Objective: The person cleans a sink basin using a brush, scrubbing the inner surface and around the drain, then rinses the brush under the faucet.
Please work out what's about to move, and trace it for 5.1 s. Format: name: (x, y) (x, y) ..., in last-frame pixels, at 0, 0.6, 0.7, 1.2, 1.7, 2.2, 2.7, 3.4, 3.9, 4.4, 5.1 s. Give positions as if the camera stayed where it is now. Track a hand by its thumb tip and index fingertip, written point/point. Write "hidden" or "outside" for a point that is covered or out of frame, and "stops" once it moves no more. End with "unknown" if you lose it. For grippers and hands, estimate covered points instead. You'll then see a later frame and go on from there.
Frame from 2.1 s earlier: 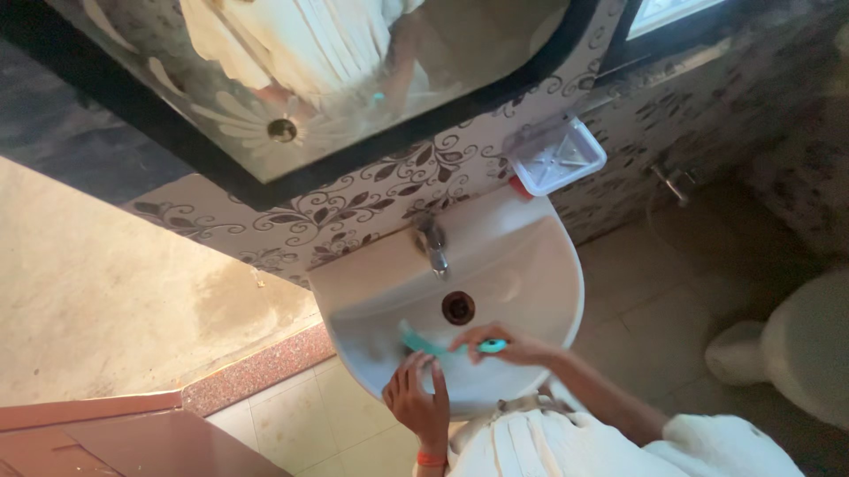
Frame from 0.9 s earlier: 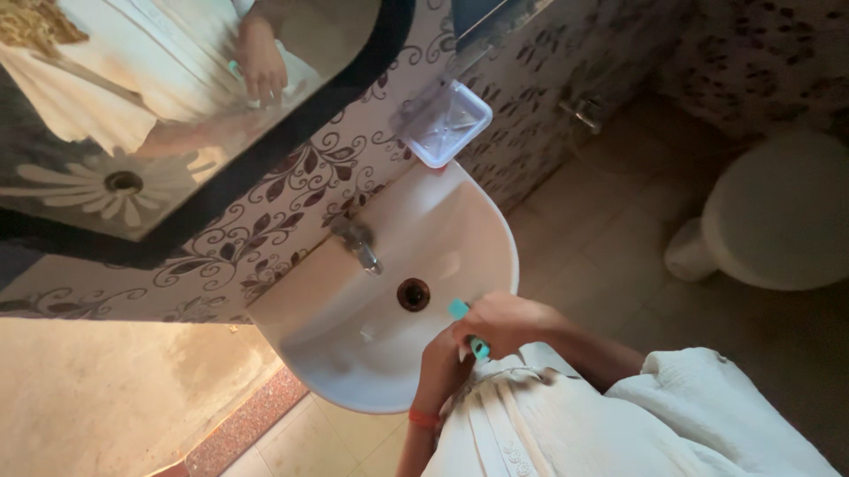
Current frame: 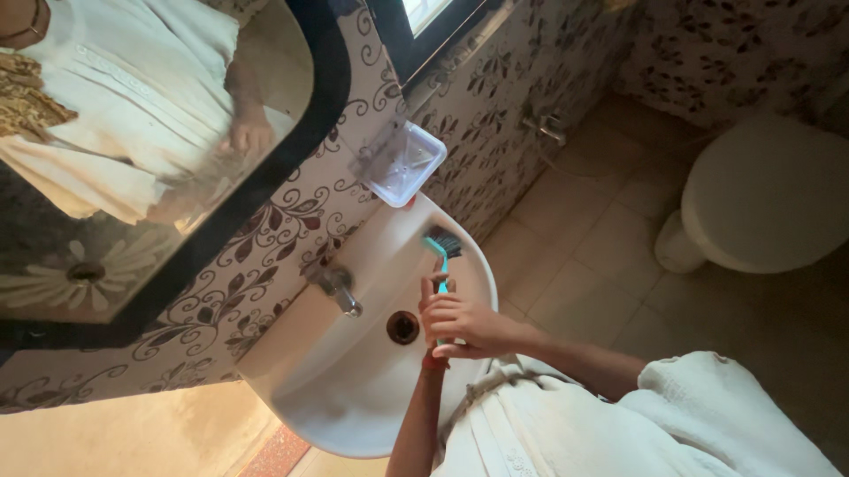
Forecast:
teal scrub brush: (442, 285) (453, 310) (447, 304) (443, 307) (445, 318) (448, 333) (443, 309) (441, 314) (443, 321) (432, 355) (443, 360)
left hand: (452, 282)/(446, 276) (466, 332)/(467, 302) (464, 322)/(461, 291) (452, 318)/(445, 287) (458, 319)/(452, 297) (456, 334)/(458, 313) (457, 311)/(458, 303) (454, 316)/(457, 306) (458, 325)/(464, 315) (444, 360)/(452, 356) (452, 368)/(460, 358)
right hand: (433, 358)/(435, 346) (431, 373)/(438, 358) (430, 369)/(432, 359) (447, 362)/(440, 339) (461, 316)/(447, 293) (457, 298)/(447, 282) (458, 295)/(446, 280) (461, 292)/(447, 277) (459, 290)/(446, 283) stops

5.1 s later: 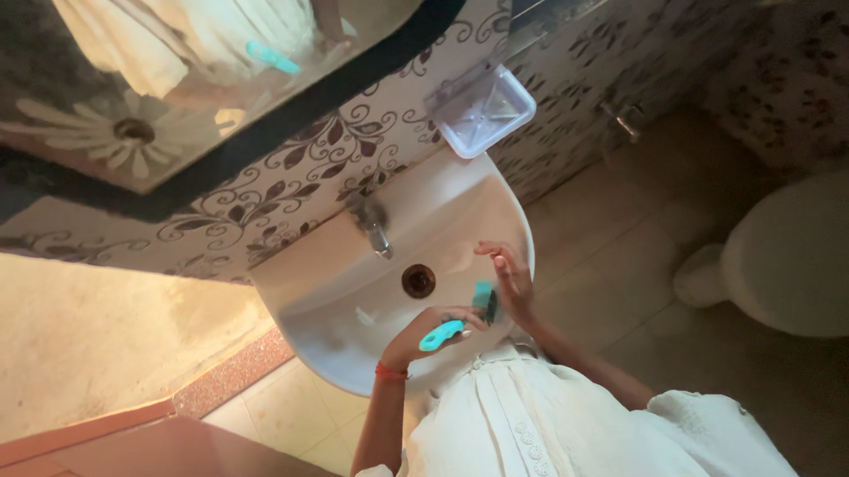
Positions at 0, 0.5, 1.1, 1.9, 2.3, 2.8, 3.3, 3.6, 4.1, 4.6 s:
teal scrub brush: (460, 323) (466, 282) (454, 339) (467, 317) (471, 303) (460, 310) (452, 313) (465, 305) (468, 306) (450, 310)
left hand: (467, 334)/(478, 326) (478, 292)/(480, 273) (461, 350)/(455, 340) (477, 328)/(469, 312) (477, 313)/(474, 304) (473, 321)/(476, 300) (466, 309)/(455, 301) (469, 311)/(465, 297) (459, 305)/(459, 294) (465, 309)/(452, 296)
right hand: (501, 259)/(481, 254) (489, 254)/(472, 256) (478, 259)/(472, 263) (472, 261)/(469, 267) (476, 261)/(473, 268) (491, 265)/(467, 273) (473, 274)/(466, 277) (494, 254)/(486, 253) (491, 261)/(499, 236) (472, 274)/(480, 259)

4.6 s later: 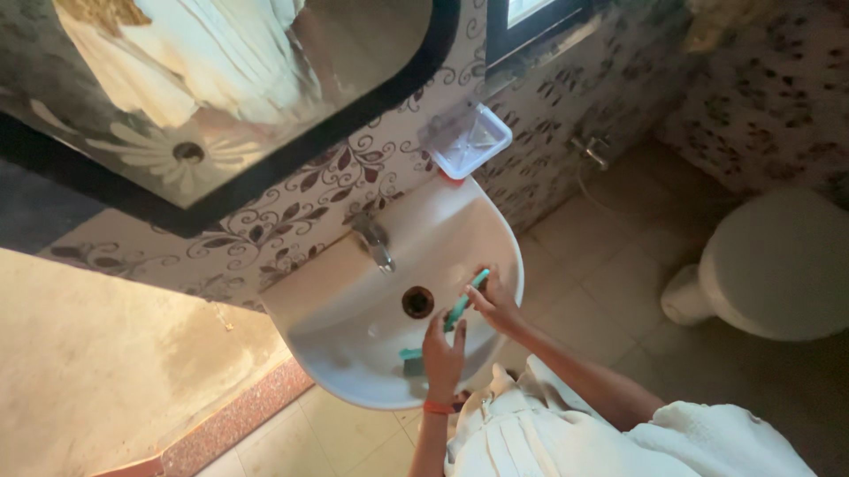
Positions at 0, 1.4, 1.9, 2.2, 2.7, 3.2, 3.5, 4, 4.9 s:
teal scrub brush: (448, 322) (418, 297) (392, 291) (392, 313) (383, 307) (366, 305) (410, 322) (379, 308) (411, 325)
left hand: (463, 320)/(450, 308) (355, 305)/(355, 291) (341, 318)/(336, 305) (336, 318)/(323, 304) (342, 316)/(329, 300) (350, 315)/(336, 303) (351, 317)/(335, 304) (354, 321)/(336, 309) (397, 331)/(378, 312)
right hand: (469, 288)/(476, 274) (449, 276)/(459, 263) (424, 274)/(435, 266) (438, 302)/(420, 288) (413, 306)/(401, 300) (399, 303)/(384, 302) (450, 302)/(429, 308) (415, 317)/(390, 310) (433, 319)/(416, 315)

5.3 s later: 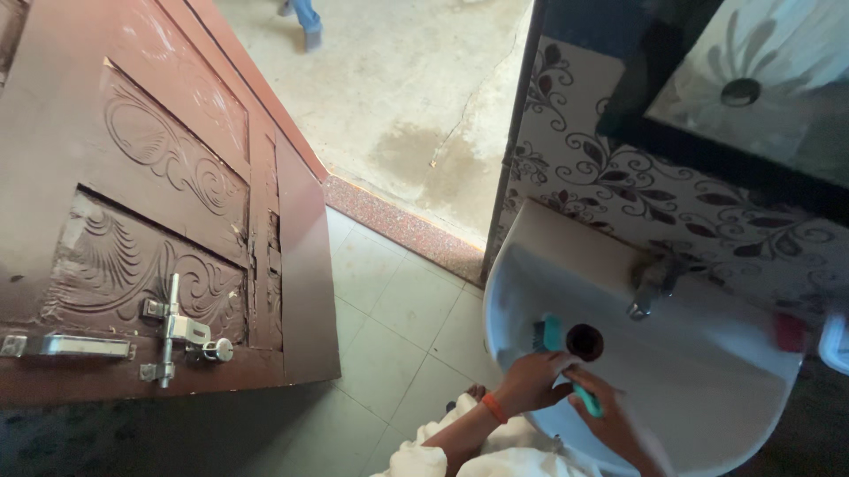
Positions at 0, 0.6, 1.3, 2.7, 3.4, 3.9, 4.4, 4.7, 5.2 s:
teal scrub brush: (568, 370) (589, 378) (591, 372) (609, 328) (636, 405) (787, 428) (832, 448) (716, 459) (807, 435)
left hand: (572, 389)/(579, 361) (592, 400)/(594, 372) (599, 395)/(603, 368) (600, 340)/(617, 326) (630, 411)/(639, 397) (760, 449)/(799, 416) (802, 465)/(836, 448) (698, 472)/(718, 453) (774, 445)/(814, 430)
right hand: (573, 399)/(571, 373) (588, 406)/(587, 379) (594, 402)/(595, 376) (625, 363)/(623, 334) (634, 436)/(635, 412) (746, 443)/(776, 437) (802, 467)/(815, 457) outside/(719, 472) (781, 458)/(792, 445)

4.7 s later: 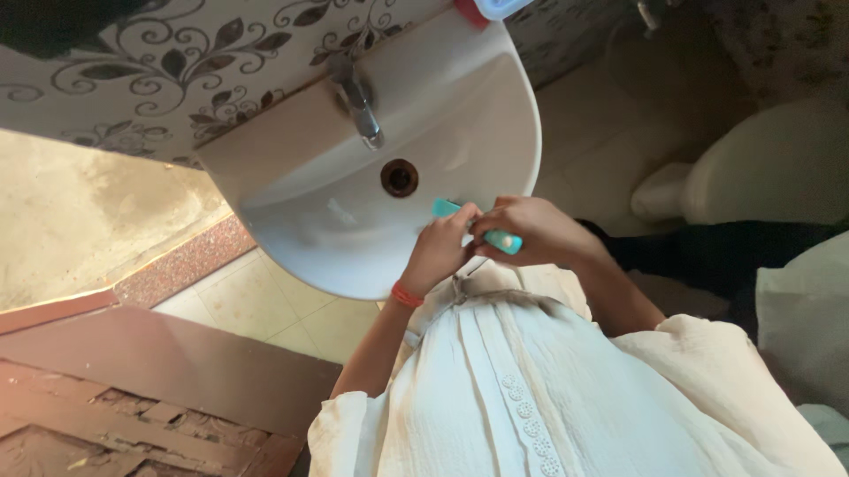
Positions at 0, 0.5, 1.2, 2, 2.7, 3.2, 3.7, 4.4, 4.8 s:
teal scrub brush: (475, 229) (492, 146) (429, 257) (332, 236) (433, 246) (365, 234) (469, 192) (385, 254) (426, 248)
left hand: (483, 244)/(477, 219) (497, 166)/(497, 132) (445, 265)/(432, 248) (344, 244)/(335, 223) (453, 245)/(430, 228) (380, 243)/(363, 228) (476, 207)/(477, 182) (396, 258)/(389, 244) (419, 254)/(416, 250)
right hand: (484, 256)/(480, 239) (489, 189)/(485, 174) (439, 270)/(426, 259) (357, 254)/(338, 233) (450, 250)/(431, 241) (377, 251)/(361, 235) (473, 227)/(462, 212) (411, 286)/(388, 259) (452, 236)/(444, 229)

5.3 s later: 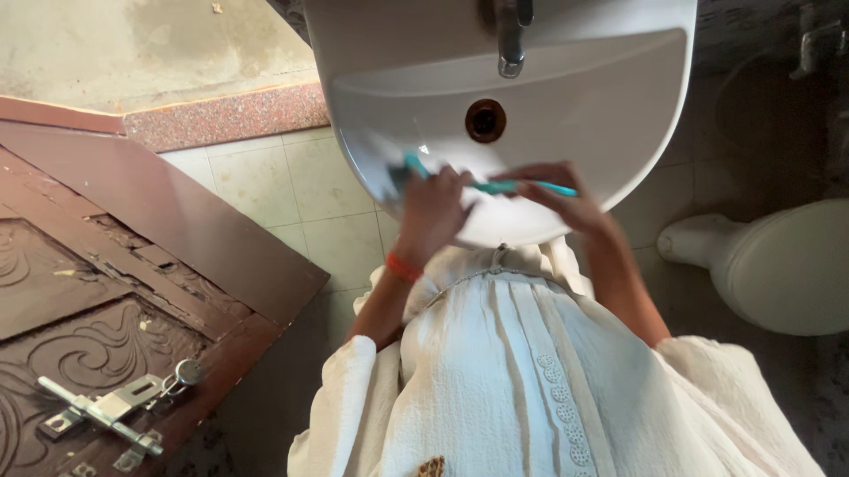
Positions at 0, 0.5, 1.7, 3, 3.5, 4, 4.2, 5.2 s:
teal scrub brush: (483, 186) (444, 148) (500, 177) (486, 147) (549, 196) (566, 206) (558, 141) (590, 194)
left hand: (477, 206)/(464, 183) (466, 193)/(450, 139) (487, 210)/(477, 175) (483, 204)/(472, 173) stops
right hand: (517, 193)/(500, 177) (500, 166)/(476, 148) (517, 198)/(504, 174) (484, 196)/(482, 164) (557, 206)/(544, 196) (571, 223)/(563, 214) (557, 171)/(549, 157) (597, 210)/(587, 204)

